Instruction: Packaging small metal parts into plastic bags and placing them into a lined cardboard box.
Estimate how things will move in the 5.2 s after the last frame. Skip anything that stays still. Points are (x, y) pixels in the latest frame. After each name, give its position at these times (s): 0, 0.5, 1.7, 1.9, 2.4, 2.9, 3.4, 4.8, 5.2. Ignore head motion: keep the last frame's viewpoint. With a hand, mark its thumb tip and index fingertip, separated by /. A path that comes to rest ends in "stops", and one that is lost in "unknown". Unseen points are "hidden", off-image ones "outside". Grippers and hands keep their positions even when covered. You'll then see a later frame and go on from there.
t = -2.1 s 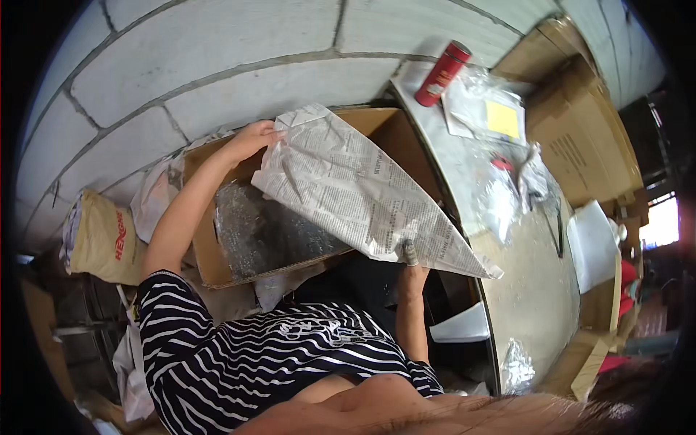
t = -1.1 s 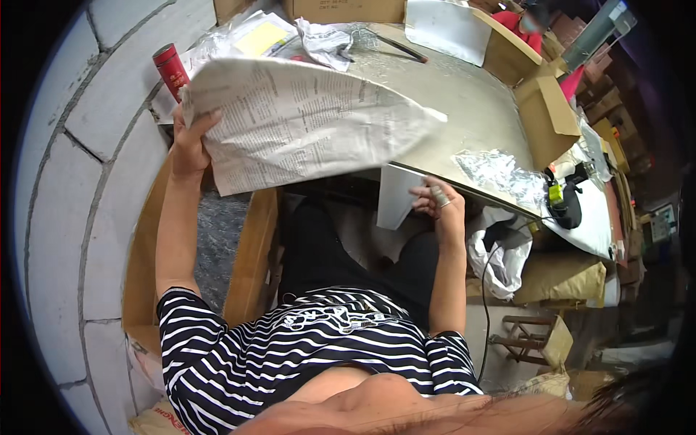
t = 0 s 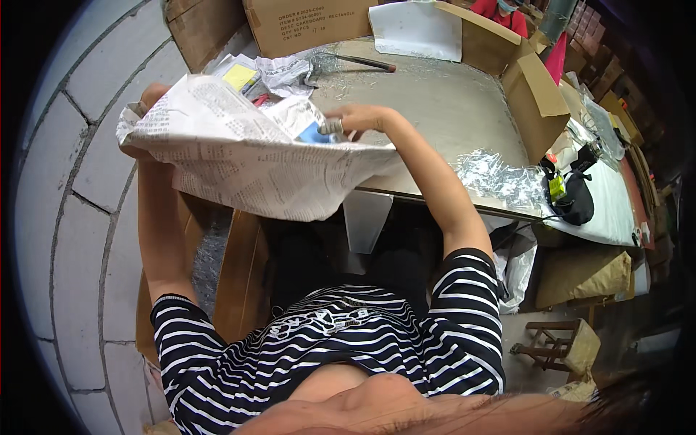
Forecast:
black-and-white text newspaper sheet: (261, 158) (287, 64) (329, 94) (239, 120) (149, 350) (144, 341) (157, 331) (300, 337) (300, 337)
newspaper sheet with color photos and red masthead: (217, 361) (217, 361) (217, 361) (217, 361) (217, 361) (217, 361) (217, 361) (265, 364) (250, 363)
left hand: (118, 143)/(164, 101) (172, 122)/(175, 106) (217, 160)/(218, 148) (159, 232)/(149, 222) (190, 373)/(179, 365) (180, 317)/(176, 309) (210, 312)/(198, 306) (284, 345)/(280, 343) (252, 370)/(251, 369)
right hand: (321, 134)/(322, 115) (419, 63)/(413, 61) (469, 73)/(464, 74) (376, 81)/(371, 80) (206, 195)/(201, 198) (193, 251)/(182, 257) (204, 253)/(199, 256) (272, 209)/(262, 211) (276, 215)/(268, 217)

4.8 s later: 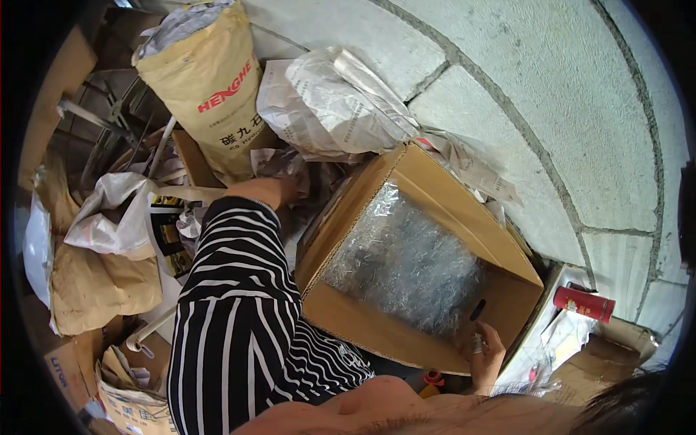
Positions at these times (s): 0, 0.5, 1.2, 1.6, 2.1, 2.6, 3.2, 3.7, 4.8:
newspaper sheet with color photos and red masthead: (281, 169) (291, 166) (270, 130) outside hidden outside outside outside outside
left hand: (295, 196)/(300, 192) (280, 148)/(282, 145) (162, 48)/(189, 32) (330, 410)/(454, 383) (516, 346)/(559, 327) (544, 299)/(534, 275) (486, 267)/(492, 257) (521, 249)/(520, 227) (491, 257)/(493, 253)
right hand: (477, 339)/(481, 325) (468, 337)/(471, 324) (439, 365)/(446, 352) (481, 408)/(551, 385) outside/(515, 421) (553, 414)/(561, 409) outside/(576, 432) (560, 434)/(569, 430) (536, 430)/(541, 426)

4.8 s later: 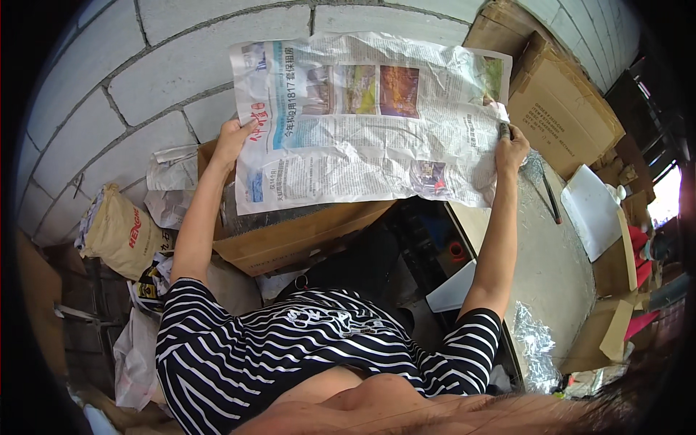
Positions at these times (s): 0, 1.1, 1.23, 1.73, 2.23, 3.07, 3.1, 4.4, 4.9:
newspaper sheet with color photos and red masthead: (370, 120) (428, 56) (438, 33) (500, 57) (519, 81) (495, 147) (501, 153) (486, 176) (492, 178)
left hand: (256, 122)/(261, 121) (344, 15)/(365, 22) (364, 23)/(373, 13) (434, 9)/outside (494, 109)/(502, 100) (463, 188)/(484, 183) (465, 186)/(484, 182) (410, 173)/(430, 176) (409, 153)/(410, 153)
right hand: (504, 127)/(504, 123) (442, 75)/(443, 50) (490, 72)/(480, 69) (575, 96)/(566, 92) (581, 153)/(567, 139) (549, 238)/(547, 236) (550, 240)/(548, 239) (526, 289)/(522, 261) (529, 304)/(526, 271)

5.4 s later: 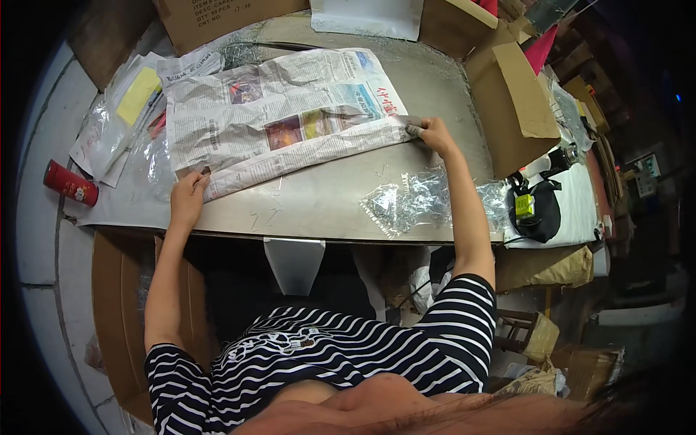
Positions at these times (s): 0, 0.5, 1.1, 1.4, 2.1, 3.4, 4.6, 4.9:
newspaper sheet with color photos and red masthead: (285, 117) (285, 125) (279, 126) (282, 126) (289, 122) (259, 87) (147, 382) (166, 377)
left hand: (207, 181)/(206, 185) (211, 183)/(205, 185) (307, 195)/(314, 159) (306, 192)/(314, 166) unknown
right hand: (408, 131)/(406, 129) (410, 129)/(416, 126) (415, 129)/(415, 124) (367, 136)/(359, 116) (411, 140)/(415, 130) (543, 124)/(531, 106) (161, 297)/(161, 298) (186, 300)/(187, 298)

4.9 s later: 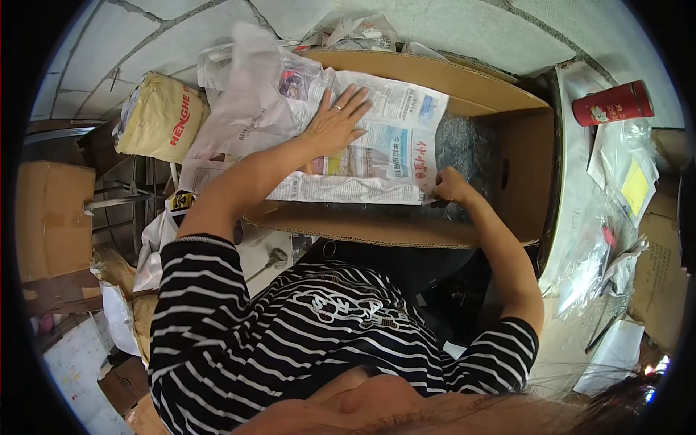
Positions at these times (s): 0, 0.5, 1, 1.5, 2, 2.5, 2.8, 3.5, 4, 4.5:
newspaper sheet with color photos and red masthead: (326, 136) (347, 148) (352, 149) (347, 148) (350, 145) (349, 140) (346, 145) (379, 128) (376, 156) (376, 156)
left hand: (360, 131)/(369, 103) (339, 121)/(344, 101) (348, 124)/(353, 101) (339, 127)/(341, 106) (288, 203)/(292, 192) (313, 162)/(327, 127) (310, 169)/(327, 127) (342, 126)/(357, 94) (496, 372)/(512, 360) (479, 401)/(503, 391)
right hand: (434, 192)/(435, 192) (422, 201)/(424, 197) (410, 170)/(409, 166) (376, 201)/(373, 192) (374, 201)/(376, 191) (377, 159)/(370, 137) (399, 162)/(402, 145) (495, 372)/(509, 370) outside (492, 416)/(488, 416)

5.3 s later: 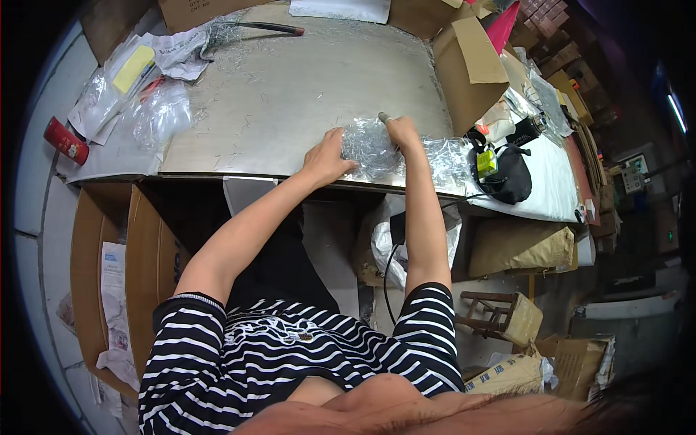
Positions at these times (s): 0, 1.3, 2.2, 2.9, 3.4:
bunch of small shiny metal parts: (368, 147) (334, 149) (112, 247) (128, 256) (124, 254)
left hand: (355, 164)/(342, 129) (334, 169)/(322, 137) (176, 381)/(159, 364) (171, 386)/(170, 379) (157, 359)/(153, 359)
right hand: (380, 118)/(390, 135) (342, 150)/(343, 135) (115, 250)/(115, 249) (135, 257)/(131, 247) (125, 252)/(126, 237)

